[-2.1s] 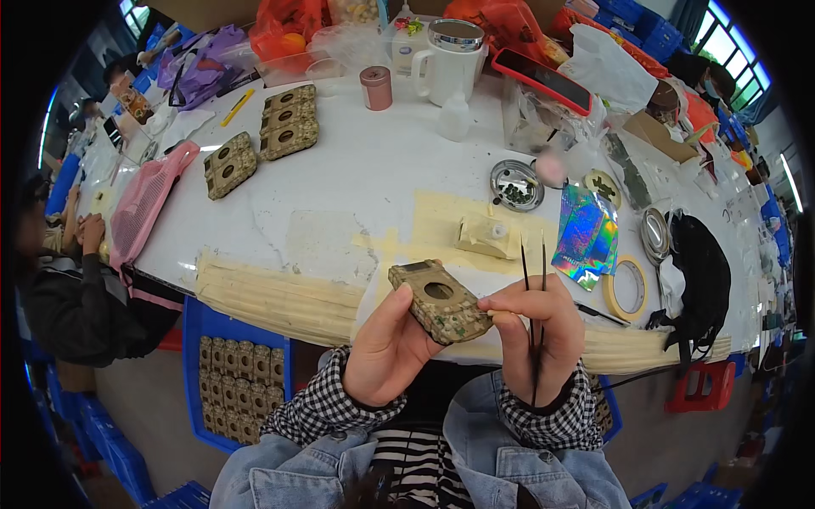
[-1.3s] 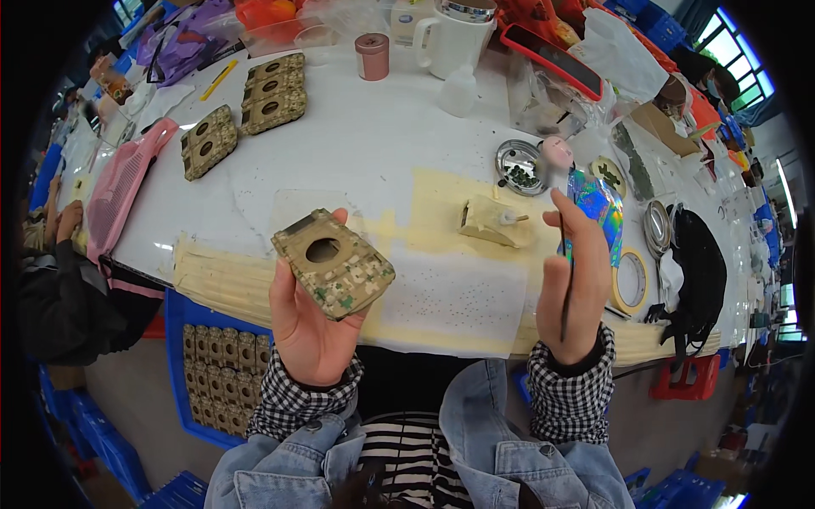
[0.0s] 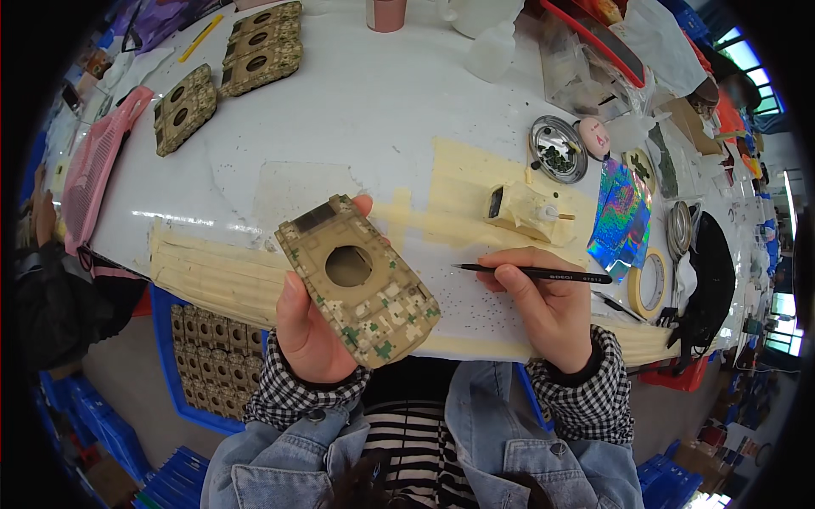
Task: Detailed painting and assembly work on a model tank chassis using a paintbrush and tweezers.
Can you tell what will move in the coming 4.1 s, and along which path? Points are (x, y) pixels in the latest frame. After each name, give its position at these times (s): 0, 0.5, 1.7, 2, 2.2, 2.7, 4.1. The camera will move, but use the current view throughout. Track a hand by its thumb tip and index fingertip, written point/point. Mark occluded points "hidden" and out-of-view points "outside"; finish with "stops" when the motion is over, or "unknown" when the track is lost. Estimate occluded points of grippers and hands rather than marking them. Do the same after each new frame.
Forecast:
camouflage model tank chassis: (359, 278) (358, 279) (413, 282) (411, 284) (411, 285) hidden hidden
black tweezers: (535, 272) (536, 272) (592, 350) (587, 355) (586, 355) hidden (581, 356)
right hand: (499, 273)/(489, 261) (501, 273)/(489, 261) (530, 350)/(512, 328) (515, 357)/(508, 333) (510, 359)/(507, 332) unknown

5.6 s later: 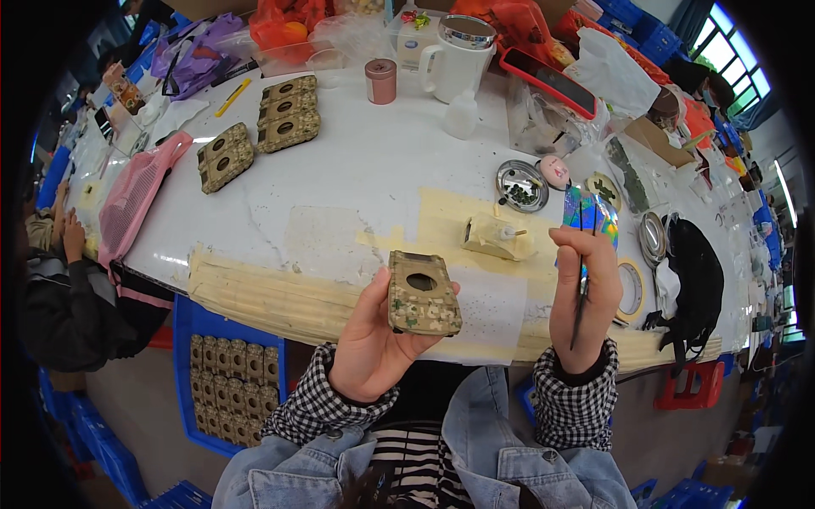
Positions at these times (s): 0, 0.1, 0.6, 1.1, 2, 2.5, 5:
camouflage model tank chassis: (423, 294) (423, 294) (432, 297) (441, 300) (442, 301) (439, 300) (408, 300)
black tweezers: (583, 277) (566, 261) (563, 260) (529, 311) (525, 310) (563, 293) (543, 306)
small glue applicator needle: (518, 233) (518, 233) (527, 232) (478, 304) (473, 301) (519, 274) (514, 235)
right hand: (562, 248)/(561, 234) (545, 244)/(553, 229) (539, 239)/(548, 229) (480, 304)/(489, 289) (476, 301)/(486, 289) (525, 270)/(526, 264) (513, 308)/(513, 313)

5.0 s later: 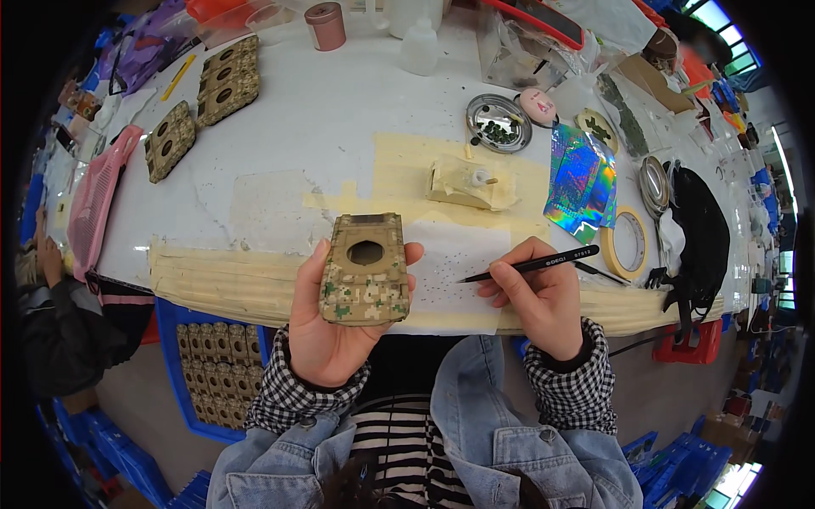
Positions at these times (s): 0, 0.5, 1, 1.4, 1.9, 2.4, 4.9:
camouflage model tank chassis: (365, 268) (365, 270) (367, 269) (369, 268) (405, 265) (410, 268) hidden
black tweezers: (531, 265) (530, 265) (541, 263) (549, 261) (567, 275) (539, 277) hidden

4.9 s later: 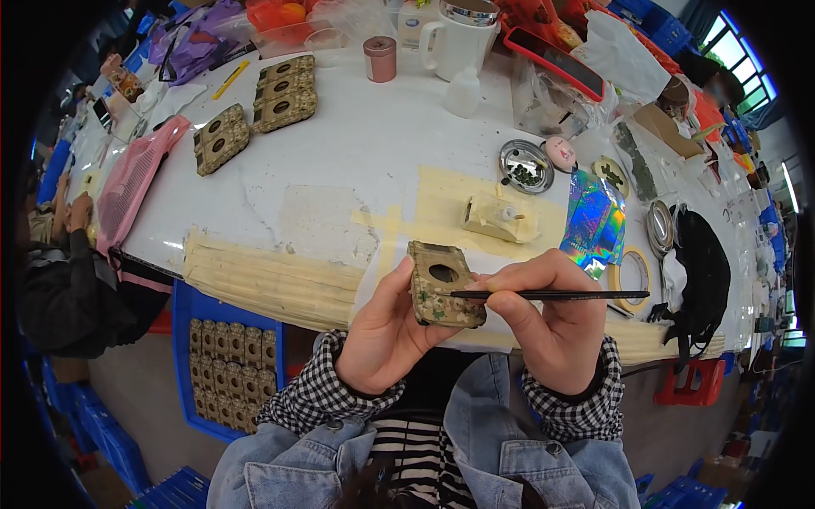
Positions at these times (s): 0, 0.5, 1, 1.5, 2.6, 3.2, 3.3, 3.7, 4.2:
black tweezers: hidden (550, 295) (599, 294) (583, 265) (571, 296) (541, 294) (541, 293) (541, 288) (572, 273)
small glue applicator needle: (517, 216) (517, 216) (517, 216) (517, 216) (520, 292) (488, 293) (488, 293) (491, 289) (527, 260)

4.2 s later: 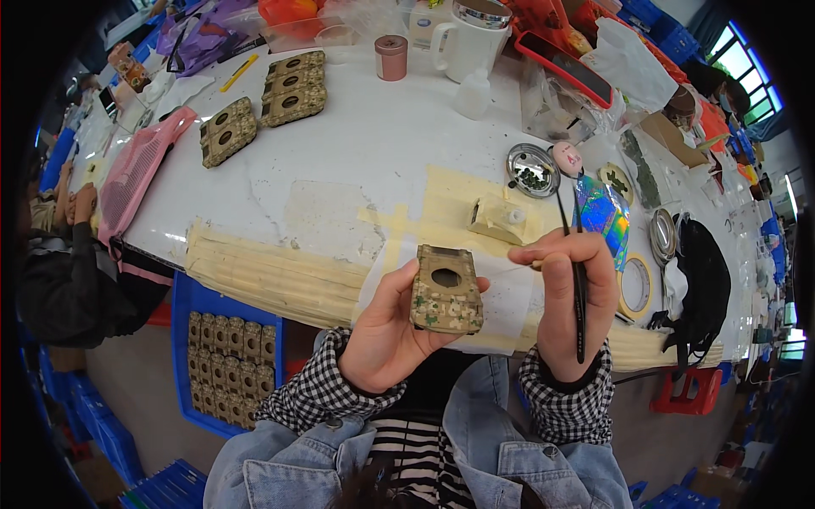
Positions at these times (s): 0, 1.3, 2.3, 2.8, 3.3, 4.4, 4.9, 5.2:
camouflage model tank chassis: (446, 289) (438, 280) (448, 285) (448, 285) (448, 285) (407, 276) (415, 276) (416, 277)
black tweezers: (577, 277) (582, 255) (543, 270) (542, 270) hidden (572, 289) (556, 305) (556, 304)
small glue applicator needle: (534, 263) (541, 214) (498, 264) (497, 262) hidden (526, 219) stops
left hand: (407, 259)/(462, 258) (394, 255)/(451, 252) (404, 257)/(461, 260) (403, 258)/(461, 260) (403, 258)/(460, 262) (362, 251)/(427, 238) (366, 250)/(434, 245) (370, 250)/(433, 246)
right hand: (546, 251)/(545, 251) (552, 223)/(562, 215) (509, 259)/(503, 257) (509, 256)/(503, 255) unknown

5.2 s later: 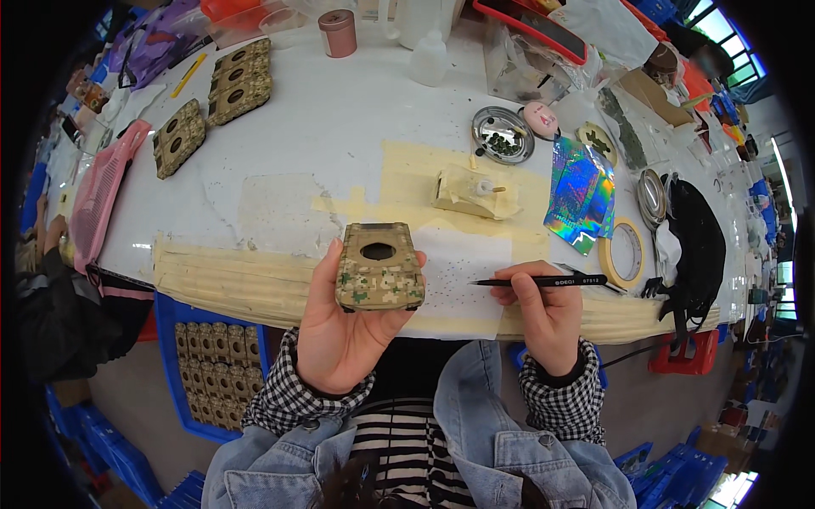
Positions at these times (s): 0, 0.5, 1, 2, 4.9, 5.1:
camouflage model tank chassis: (379, 266) (382, 268) (385, 271) (432, 284) (440, 293) (440, 294)
black tweezers: (540, 281) (540, 281) (540, 283) (591, 307) hidden (571, 317)
left hand: (327, 243)/(395, 230) (330, 244)/(395, 231) (334, 245)/(397, 231) (379, 254)/(442, 253) (392, 261)/(451, 262) (392, 261)/(450, 262)
right hand: (515, 277)/(502, 277) (515, 277)/(502, 277) (517, 278)/(503, 279) (554, 328)/(534, 290) unknown

